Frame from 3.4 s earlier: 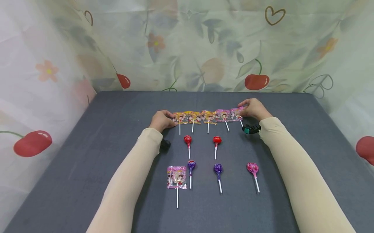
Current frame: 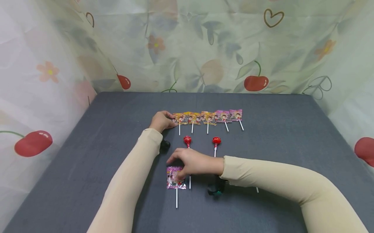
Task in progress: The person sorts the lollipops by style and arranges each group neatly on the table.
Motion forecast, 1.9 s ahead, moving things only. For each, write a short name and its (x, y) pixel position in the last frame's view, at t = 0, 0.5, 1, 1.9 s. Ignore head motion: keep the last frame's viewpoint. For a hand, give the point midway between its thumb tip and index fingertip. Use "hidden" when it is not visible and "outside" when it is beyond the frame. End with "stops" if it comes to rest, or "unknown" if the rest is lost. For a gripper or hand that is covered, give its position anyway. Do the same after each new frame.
flat lollipop in pink wrapper: (176, 178) (174, 179) (175, 176) (189, 152)
right hand: (172, 169) (171, 173) (171, 170) (187, 147)

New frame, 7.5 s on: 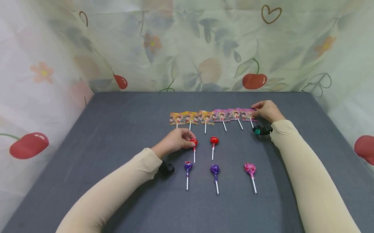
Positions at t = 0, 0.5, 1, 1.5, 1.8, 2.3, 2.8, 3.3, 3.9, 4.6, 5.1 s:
red round lollipop: (214, 141) (214, 141) (214, 141) (214, 141) (213, 140) (205, 139) (201, 143) stops
right hand: (248, 111) (248, 111) (241, 106) (212, 134) (211, 139) (202, 138) (199, 141) (200, 142) (200, 142) (206, 147) (209, 166)

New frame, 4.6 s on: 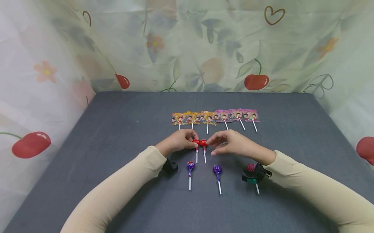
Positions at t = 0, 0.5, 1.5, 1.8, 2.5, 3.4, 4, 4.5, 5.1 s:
purple round lollipop: (217, 170) (217, 170) (215, 155) (214, 144) stops
right hand: (208, 148) (212, 166) (212, 152) (211, 142) (209, 141) (208, 141) (203, 138) (191, 160) (189, 164)

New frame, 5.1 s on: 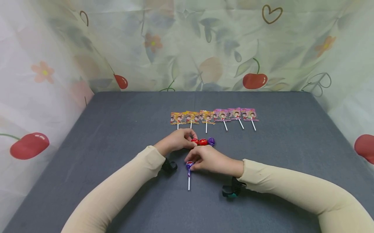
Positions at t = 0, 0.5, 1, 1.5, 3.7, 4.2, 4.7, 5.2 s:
purple round lollipop: (189, 166) (201, 150) (221, 132) (219, 141) stops
right hand: (188, 164) (199, 149) (218, 130) (216, 138) (219, 136) (232, 147) (242, 165) (239, 164)

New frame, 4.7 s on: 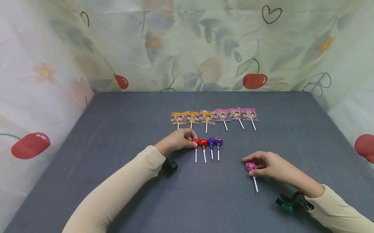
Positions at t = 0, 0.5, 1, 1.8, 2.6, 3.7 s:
pink round lollipop: (251, 168) (248, 167) (233, 143) (227, 141) (227, 141) hidden
right hand: (242, 165) (239, 164) (227, 142) (221, 140) (220, 140) unknown

